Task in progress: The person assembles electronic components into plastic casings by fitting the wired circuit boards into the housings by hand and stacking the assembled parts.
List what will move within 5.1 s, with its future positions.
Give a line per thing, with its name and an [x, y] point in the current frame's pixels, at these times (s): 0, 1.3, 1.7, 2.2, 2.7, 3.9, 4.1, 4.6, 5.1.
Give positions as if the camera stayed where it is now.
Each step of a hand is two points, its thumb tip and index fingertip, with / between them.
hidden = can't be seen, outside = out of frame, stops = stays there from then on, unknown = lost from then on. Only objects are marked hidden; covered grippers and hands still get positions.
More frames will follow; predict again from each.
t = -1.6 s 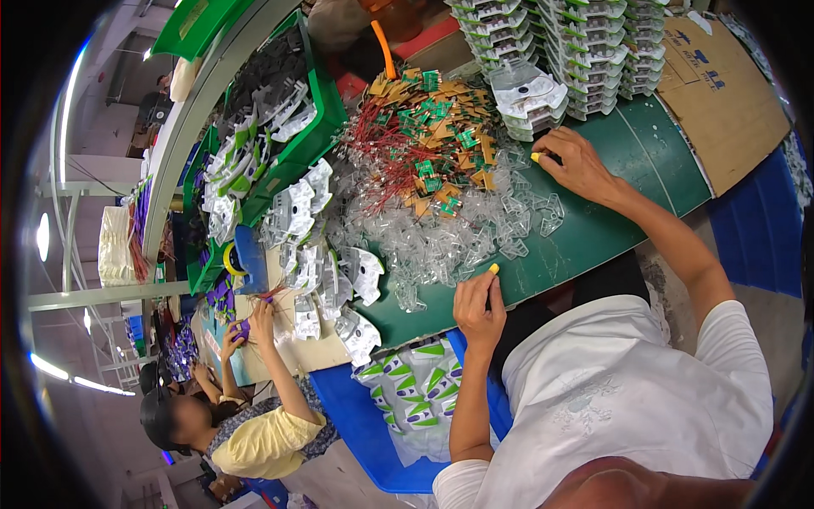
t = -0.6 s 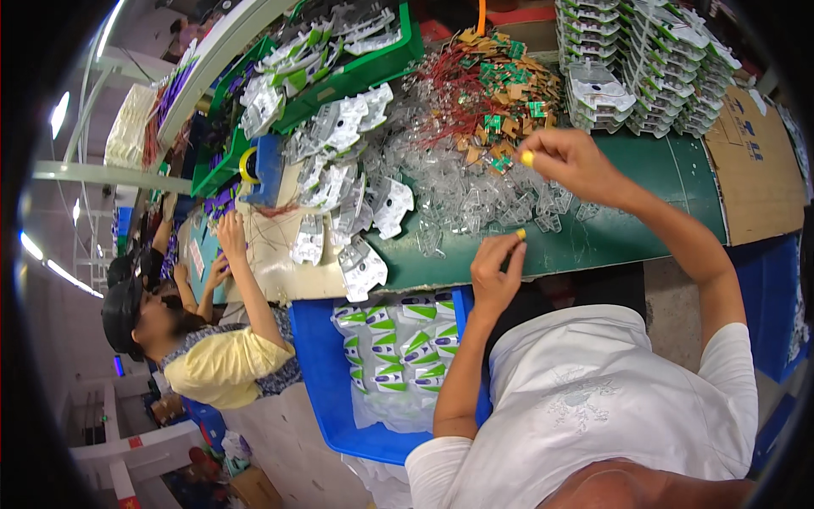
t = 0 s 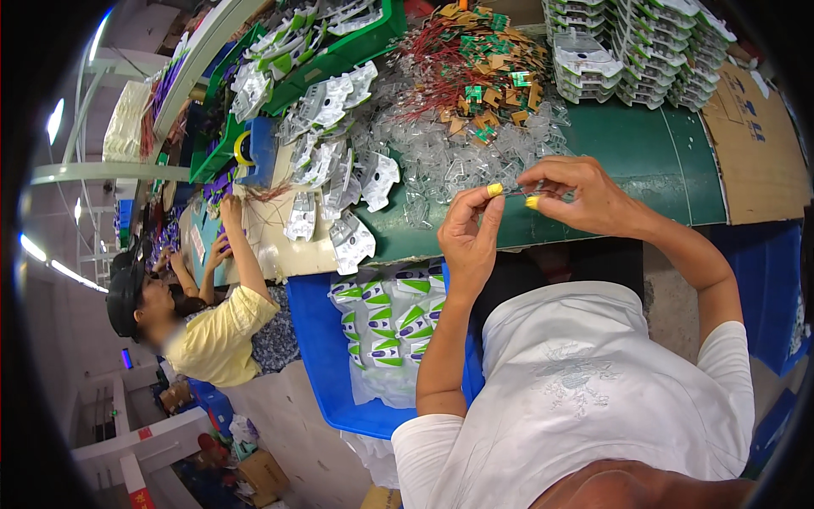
white and green plastic casing: [352, 242] [350, 242] [487, 253] [511, 238] [513, 245] [519, 242] [524, 237] stops
small wired circuit board: [544, 191] [547, 263] [557, 242] [580, 211] [585, 216] hidden hidden hidden [524, 254]
clear plastic insert: [418, 210] [418, 210] [418, 210] [418, 210] [415, 205] [508, 218] [516, 212] hidden hidden
left hand: [498, 202]/[494, 191] [366, 266]/[356, 254] [488, 288]/[492, 274] [521, 276]/[514, 257] [426, 213]/[412, 202] [513, 245]/[511, 227] [513, 237]/[512, 214] [511, 236]/[514, 198] [514, 233]/[513, 196]
right hand: [541, 197]/[529, 186] [552, 267]/[550, 264] [562, 247]/[559, 244] [525, 248]/[525, 241] [542, 242]/[529, 235] [530, 226]/[534, 219] [546, 233]/[543, 219] [556, 223]/[544, 217] [551, 259]/[540, 252]

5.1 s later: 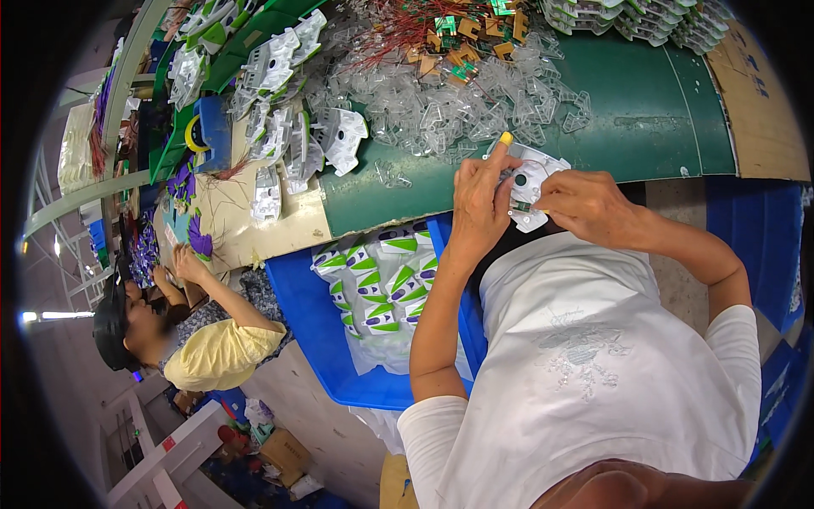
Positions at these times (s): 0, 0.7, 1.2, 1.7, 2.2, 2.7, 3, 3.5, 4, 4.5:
white and green plastic casing: [527, 186] [576, 40] outside stops
small wired circuit board: [523, 206] [585, 75] hidden hidden hidden hidden hidden hidden hidden hidden
small wired circuit board: hidden hidden hidden hidden hidden hidden hidden [556, 109] [551, 122] [526, 130]
left hand: [509, 181]/[504, 139] [474, 170]/[466, 147] [494, 165]/[489, 150] [491, 165]/[461, 139] [245, 268]/[217, 307] [256, 267]/[218, 295] [355, 234]/[293, 229] [463, 125]/[451, 79] [505, 124]/[491, 99] [504, 137]/[492, 117]
right hand: [554, 210]/[542, 203] [625, 58]/[628, 54] outside outside outside outside outside [556, 118]/[543, 104] [543, 128]/[526, 115] [525, 136]/[516, 128]

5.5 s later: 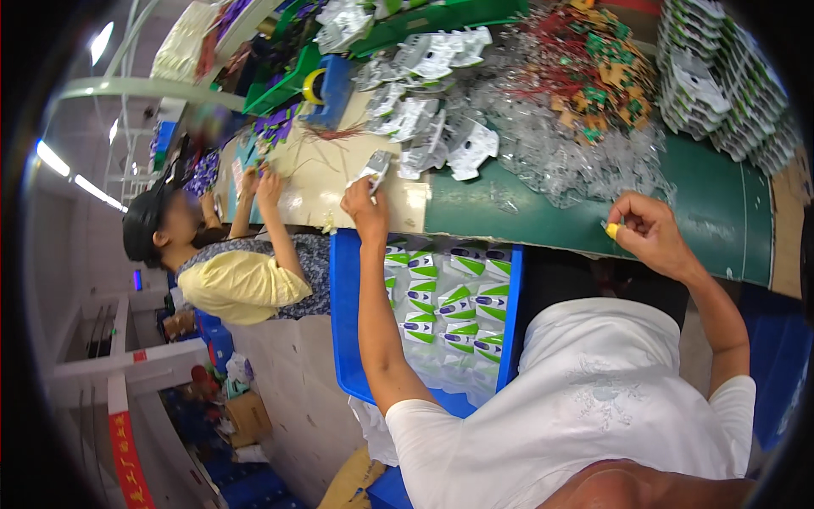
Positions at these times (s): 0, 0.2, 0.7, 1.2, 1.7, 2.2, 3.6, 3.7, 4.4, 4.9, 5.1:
white and green plastic casing: [373, 171] [419, 201] [583, 244] [585, 244] [598, 253] [601, 256] [608, 254] stops
small wired circuit board: [607, 225] [626, 222] [637, 245] [652, 239] [663, 242] [664, 239] hidden hidden hidden [607, 263] [606, 267]
clear plastic insert: [504, 200] [504, 200] [504, 200] [504, 200] [509, 196] [530, 216] [605, 225] [605, 224] hidden hidden hidden
left hand: [380, 195]/[373, 178] [435, 229]/[426, 208] [582, 287]/[595, 257] [576, 287]/[580, 267] [511, 216]/[503, 195] [520, 241]/[528, 221] [592, 248]/[602, 223] [591, 248]/[603, 223] [593, 249]/[615, 222] [590, 251]/[613, 218] [591, 250]/[610, 215]
right hand: [613, 231]/[615, 228] [631, 228]/[632, 227] [624, 247]/[624, 239] [598, 260]/[596, 248] [620, 259]/[612, 250] [622, 258]/[613, 248] [624, 258]/[626, 250] [624, 257]/[626, 249] [630, 251]/[630, 246] [622, 280]/[620, 272] [632, 277]/[629, 268]

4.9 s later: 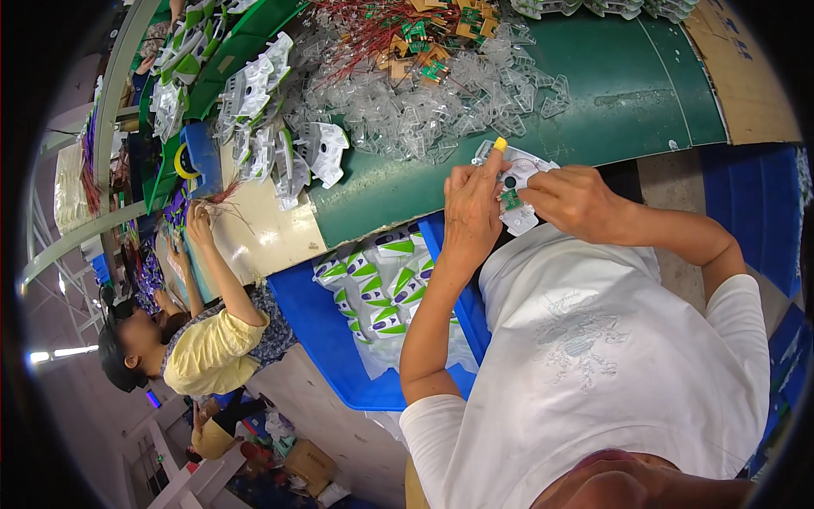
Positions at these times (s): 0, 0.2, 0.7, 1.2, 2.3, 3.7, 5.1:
white and green plastic casing: [515, 186] [512, 186] [524, 118] outside outside stops
small wired circuit board: [510, 199] [510, 203] [527, 142] outside outside stops
small wired circuit board: hidden hidden hidden hidden hidden outside [522, 134]
left hand: [495, 189]/[499, 146] [494, 187]/[494, 144] [444, 183]/[429, 158] [490, 168]/[485, 152] [493, 160]/[488, 149] [487, 160]/[482, 151] [493, 152]/[479, 134]
right hand: [542, 205]/[534, 198] [551, 198]/[540, 191] [574, 116]/[573, 103] outside outside outside [520, 146]/[511, 143]

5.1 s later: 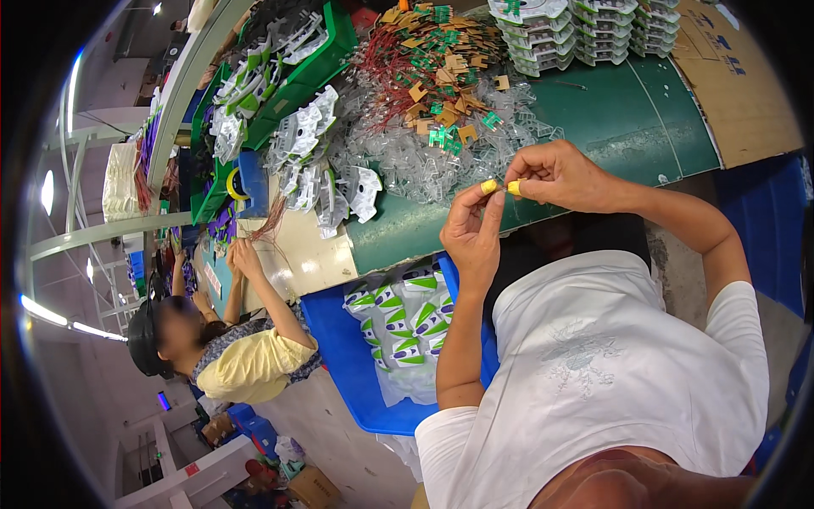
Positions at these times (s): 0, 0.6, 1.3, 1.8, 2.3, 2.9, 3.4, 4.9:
white and green plastic casing: [303, 186] [303, 186] [301, 190] [501, 218] [502, 219] [524, 226] stops
small wired circuit board: [519, 181] [487, 205] [510, 193] [534, 188] [547, 163] [579, 178] [571, 169] [528, 236]
clear plastic insert: hidden hidden hidden hidden hidden [488, 175] [513, 204] hidden
left hand: [496, 196]/[485, 182] [477, 215]/[481, 198] [310, 207]/[297, 204] [519, 248]/[515, 228] [524, 251]/[510, 233] [492, 199]/[488, 184] [508, 234]/[513, 214] [519, 221]/[525, 186]
right hand: [516, 191]/[510, 188] [494, 213]/[489, 210] [521, 200]/[521, 198] [544, 195]/[543, 189] [518, 226]/[518, 217] [545, 219]/[538, 216] [543, 217]/[537, 213] [553, 244]/[540, 237]

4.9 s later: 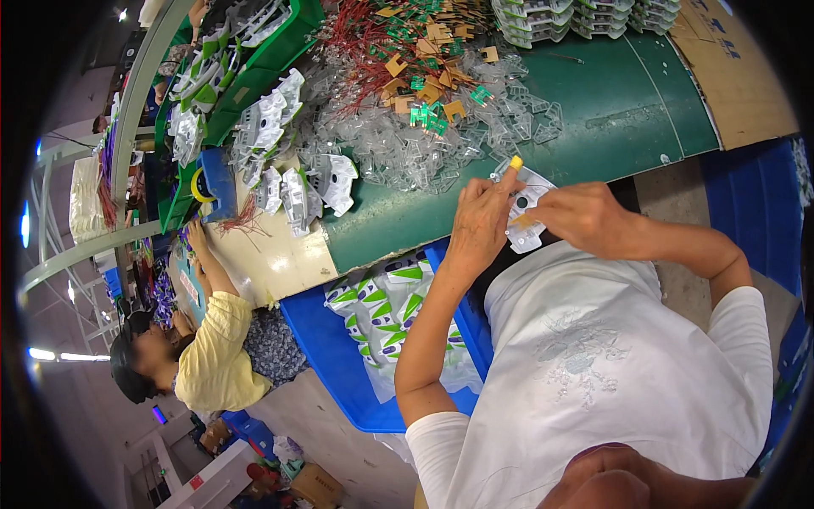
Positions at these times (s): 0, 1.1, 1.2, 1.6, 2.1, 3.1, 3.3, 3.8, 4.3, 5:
white and green plastic casing: [523, 205] outside outside stops
small wired circuit board: [524, 221] outside outside outside outside outside outside outside hidden hidden
small wired circuit board: hidden hidden hidden hidden hidden [530, 142] [520, 151] [520, 145] [515, 128] [539, 155]
left hand: [509, 203]/[516, 165] [480, 196]/[458, 166] [485, 195]/[463, 165] [491, 190]/[473, 166] [484, 185]/[475, 169] [494, 156]/[489, 139] [495, 162]/[487, 145] [510, 157]/[495, 144] [404, 141]/[379, 118] [288, 133]/[275, 122]
right hand: [550, 227]/[536, 220] outside outside [559, 42]/[560, 32] [540, 48]/[539, 41] [544, 158]/[531, 144] [526, 160]/[518, 148] [528, 157]/[518, 148] [517, 131]/[513, 127] [539, 159]/[536, 157]

